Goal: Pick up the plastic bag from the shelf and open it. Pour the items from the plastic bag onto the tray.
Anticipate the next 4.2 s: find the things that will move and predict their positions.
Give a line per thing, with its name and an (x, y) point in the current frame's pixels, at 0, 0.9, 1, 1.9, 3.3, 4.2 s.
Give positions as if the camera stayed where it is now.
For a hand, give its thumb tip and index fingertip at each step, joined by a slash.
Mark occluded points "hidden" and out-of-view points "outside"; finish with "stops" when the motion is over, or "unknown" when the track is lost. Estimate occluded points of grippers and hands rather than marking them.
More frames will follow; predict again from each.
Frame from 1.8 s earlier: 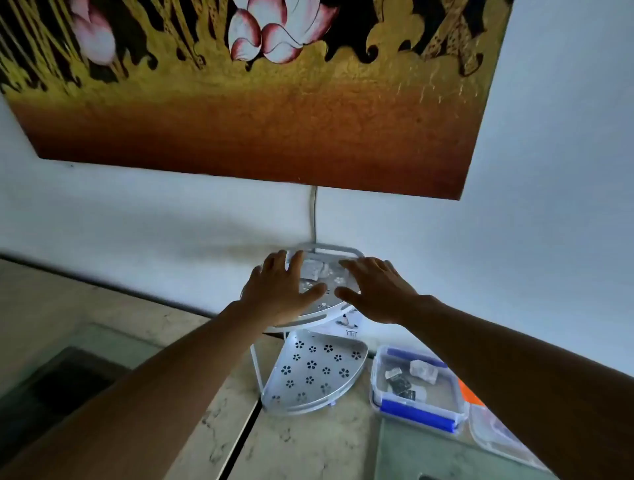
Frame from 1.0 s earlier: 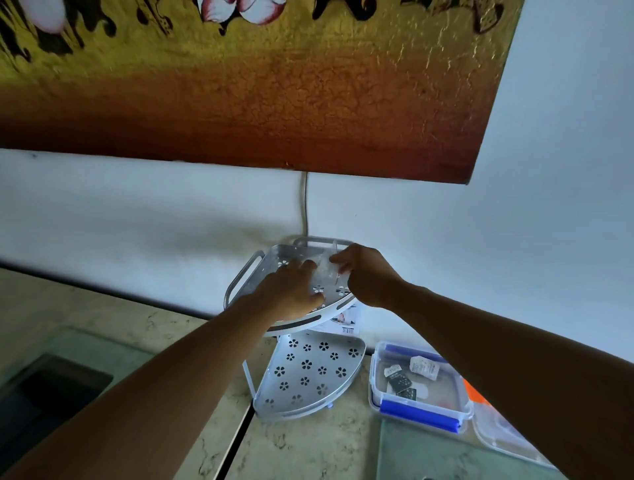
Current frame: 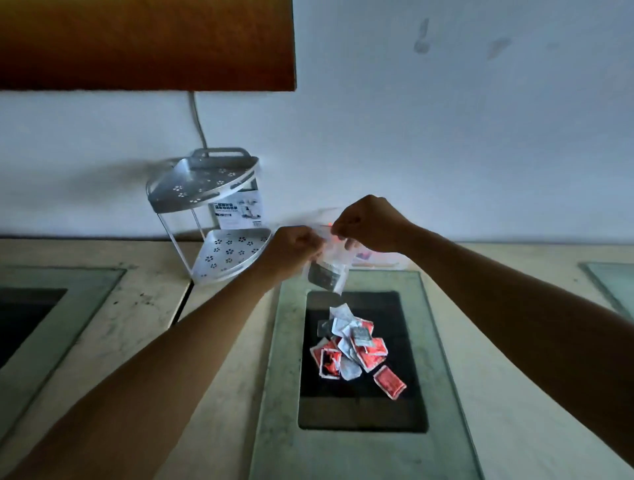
clear plastic bag: (332, 262) (369, 336) (370, 336) (370, 335) (356, 335) (301, 230)
left hand: (319, 246)/(320, 253) (369, 305)/(364, 318) (367, 306)/(363, 318) (367, 312)/(360, 319) (357, 360)/(341, 314) (316, 235)/(314, 253)
right hand: (341, 232)/(339, 239) (368, 313)/(370, 316) (367, 314)/(367, 317) (369, 317)/(372, 317) (357, 314)/(360, 316) (308, 254)/(319, 239)

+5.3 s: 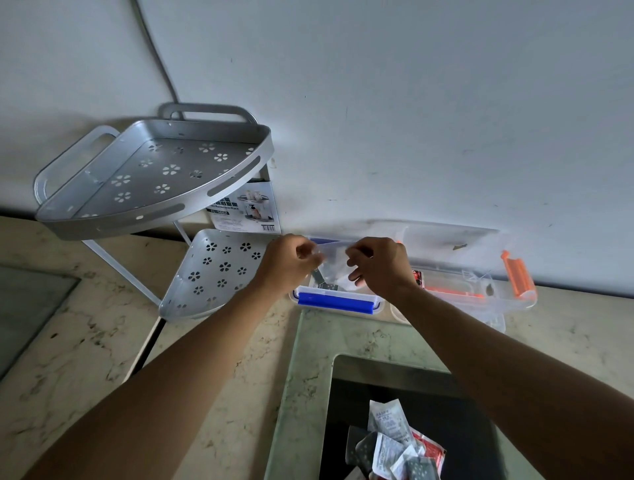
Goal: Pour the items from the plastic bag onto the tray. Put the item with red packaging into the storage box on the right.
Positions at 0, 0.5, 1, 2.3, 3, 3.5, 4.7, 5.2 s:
clear plastic bag: (335, 262) (342, 260) (393, 341) outside outside stops
left hand: (324, 255)/(318, 253) (322, 242)/(322, 240) (376, 326)/(378, 327) outside outside outside outside outside
right hand: (355, 251)/(350, 256) (366, 250)/(361, 255) (434, 379)/(439, 380) outside outside outside outside outside

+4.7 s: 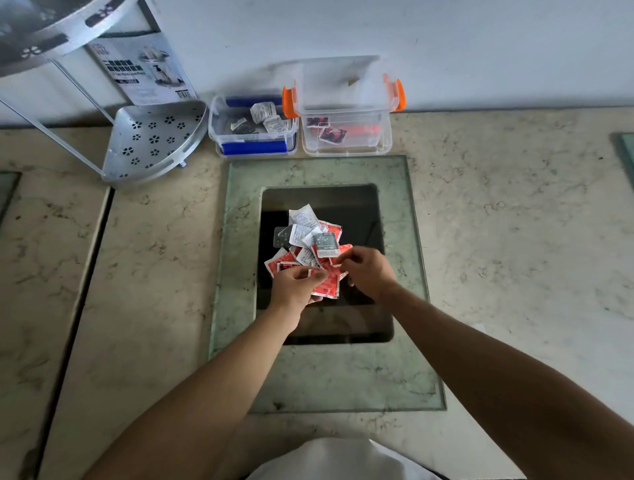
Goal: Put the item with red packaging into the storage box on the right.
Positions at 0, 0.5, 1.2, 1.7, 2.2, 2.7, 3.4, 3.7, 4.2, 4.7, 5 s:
red sachet: (325, 284) (301, 287) (315, 303) (294, 294) (265, 298) hidden hidden hidden hidden hidden hidden
red sachet: (342, 254) (344, 264) (333, 272) (327, 283) hidden hidden hidden hidden hidden hidden hidden
red and black sachet: (288, 266) (288, 266) (288, 266) (288, 272) (289, 278) (295, 285) (314, 293) (295, 277) hidden hidden hidden
bunch of red sachets: hidden hidden hidden hidden hidden hidden (294, 286) (278, 294) (289, 279) (297, 252) (300, 253)
left hand: (329, 274)/(324, 275) (309, 269)/(310, 260) (317, 281)/(322, 274) (304, 278)/(307, 274) (270, 288)/(269, 275) (282, 266)/(284, 258) (296, 281)/(285, 285) (279, 279)/(286, 268) (294, 259)/(297, 257) (301, 253)/(288, 248) (300, 255)/(297, 260)
right hand: (343, 263)/(338, 264) (340, 270)/(353, 260) (330, 275)/(333, 281) (328, 277)/(336, 279) (293, 269)/(283, 259) (294, 279)/(292, 266) (318, 286)/(320, 280) (298, 270)/(302, 266) (335, 256)/(335, 245) (323, 249)/(322, 239) (331, 255)/(332, 248)

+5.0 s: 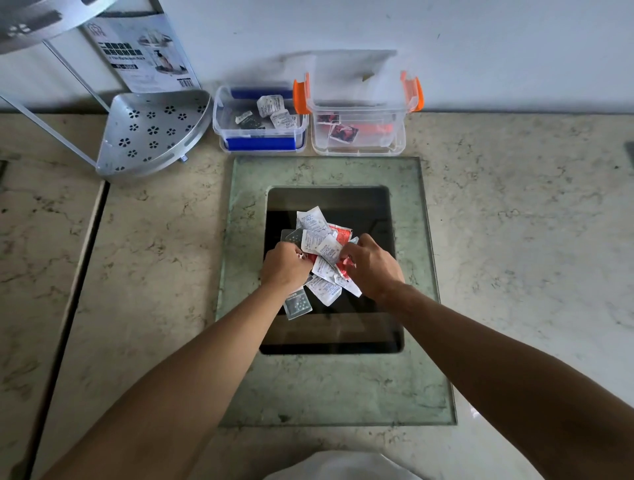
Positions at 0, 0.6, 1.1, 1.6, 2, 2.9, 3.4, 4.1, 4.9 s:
red sachet: (341, 234) (340, 233) (340, 232) (351, 220) hidden hidden hidden hidden hidden
bunch of red sachets: (308, 258) (288, 257) (300, 261) (296, 261) (291, 265) (283, 260) (316, 200) (342, 96) (347, 92)
left hand: (309, 260)/(305, 265) (280, 249)/(281, 251) (307, 260)/(311, 237) (305, 243)/(304, 237) (299, 257)/(299, 245) (291, 267)/(285, 249) (327, 176)/(327, 178) (348, 85)/(346, 85) (327, 79)/(332, 86)
right hand: (341, 261)/(342, 254) (299, 245)/(305, 248) (343, 233)/(346, 224) (351, 226)/(362, 220) (326, 265)/(320, 250) (326, 264)/(323, 247) (322, 195)/(308, 206) (357, 81)/(355, 93) (362, 96)/(354, 101)

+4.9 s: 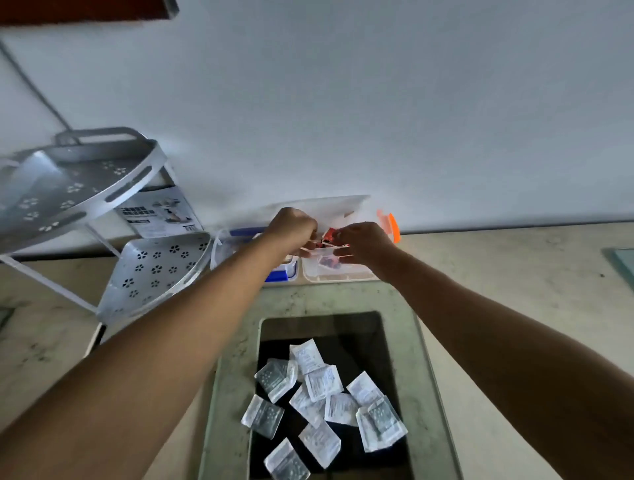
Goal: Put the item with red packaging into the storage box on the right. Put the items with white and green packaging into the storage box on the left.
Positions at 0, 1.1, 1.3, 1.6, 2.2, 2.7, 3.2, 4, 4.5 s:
green and white sachet: (382, 420) (376, 420) (362, 417) (346, 429) hidden hidden hidden hidden hidden
white printed sachet: (365, 388) (365, 388) (365, 388) (365, 388) (365, 388) (365, 388) (363, 394) (333, 415) hidden
bunch of white and green sachets: hidden hidden hidden hidden (320, 447) (317, 447) (310, 443) (297, 436) (281, 431)
left hand: (309, 234)/(314, 238) (349, 421)/(357, 418) (358, 425)/(353, 427) (354, 432)/(347, 427) (333, 435)/(335, 426) (333, 411)/(334, 420) (323, 424)/(326, 409) (312, 416)/(311, 411) (291, 411)/(295, 400)
right hand: (342, 245)/(336, 247) (382, 431)/(393, 422) (369, 432)/(379, 425) (358, 444)/(362, 431) (362, 438)/(375, 423) (348, 443)/(328, 436) (365, 410)/(375, 397) (339, 427)/(346, 418) (332, 386)/(324, 360)

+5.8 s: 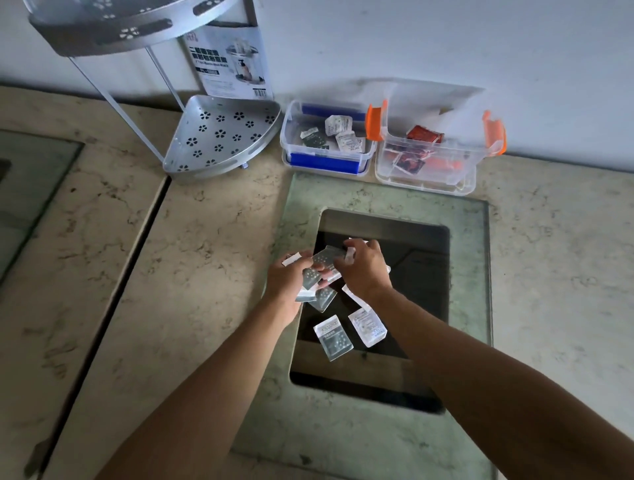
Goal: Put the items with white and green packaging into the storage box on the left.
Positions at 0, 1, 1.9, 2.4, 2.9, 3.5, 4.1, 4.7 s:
green and white sachet: (333, 337) (333, 337) (333, 337) (333, 337) (331, 334) (328, 316) hidden hidden
green and white sachet: (323, 298) (323, 298) (301, 297) (310, 290) hidden hidden hidden hidden
green and white sachet: (330, 259) (292, 283) hidden hidden hidden hidden hidden hidden
bunch of white and green sachets: (306, 280) (273, 305) (267, 311) (288, 311) (292, 309) (311, 319) (320, 296) (318, 277)
left hand: (314, 267)/(314, 260) (291, 278)/(289, 275) (285, 299)/(277, 283) (313, 285)/(299, 280) (294, 311)/(298, 286) (332, 325)/(334, 298) (347, 280)/(330, 277) (341, 269)/(328, 255)
right hand: (334, 262)/(344, 248) (303, 279)/(300, 273) (304, 303)/(320, 284) (317, 302)/(313, 296) (334, 342)/(323, 316) (340, 303)/(339, 290) (335, 294)/(340, 283) (360, 269)/(366, 264)

